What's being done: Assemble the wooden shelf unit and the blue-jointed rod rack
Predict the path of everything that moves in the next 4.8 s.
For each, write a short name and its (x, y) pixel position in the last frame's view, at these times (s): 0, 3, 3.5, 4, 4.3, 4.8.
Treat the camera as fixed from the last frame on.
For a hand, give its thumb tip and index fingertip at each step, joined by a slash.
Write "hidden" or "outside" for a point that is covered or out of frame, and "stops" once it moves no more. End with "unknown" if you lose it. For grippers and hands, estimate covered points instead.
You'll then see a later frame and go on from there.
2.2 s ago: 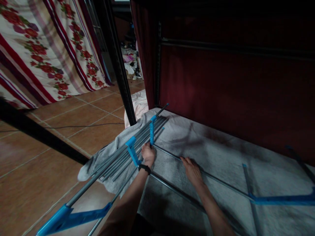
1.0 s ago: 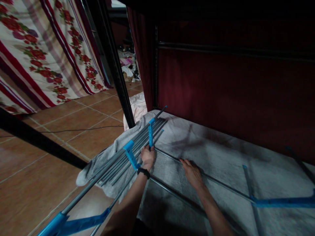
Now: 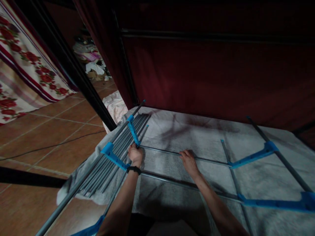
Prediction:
metal rod rack with blue joints: (185, 184) (176, 187) (179, 191) (178, 190) (179, 189) (179, 187)
right hand: (182, 157)/(178, 155) (232, 178)/(234, 168) (233, 180)/(235, 171) (232, 179)/(235, 171) stops

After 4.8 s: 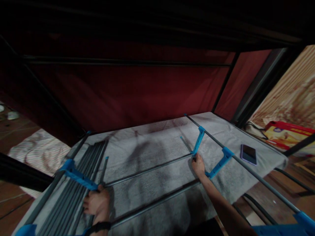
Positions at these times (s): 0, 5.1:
metal rod rack with blue joints: (161, 199) (159, 205)
right hand: (194, 161)/(195, 154) (200, 189)/(198, 181)

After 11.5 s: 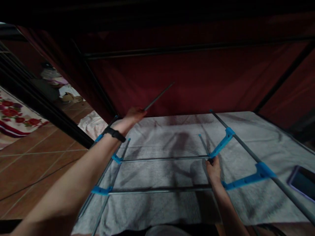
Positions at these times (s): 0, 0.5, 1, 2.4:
grey metal rod: (137, 116) (149, 177) (153, 184) (140, 192)
left hand: (146, 111)/(143, 114) (151, 176)/(154, 173) (154, 185)/(159, 182) (146, 185)/(150, 182)

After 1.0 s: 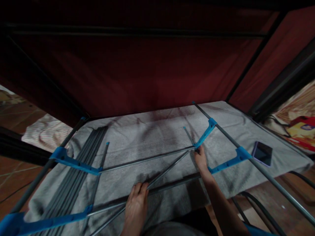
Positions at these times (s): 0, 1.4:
grey metal rod: (143, 189) (129, 201)
left hand: (144, 189)/(149, 185) (134, 193)/(139, 187)

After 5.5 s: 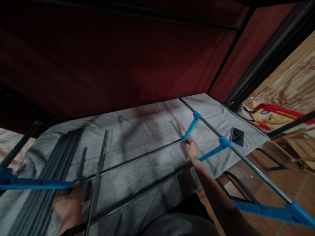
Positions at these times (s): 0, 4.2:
right hand: (185, 143)/(182, 139) (202, 168)/(205, 158)

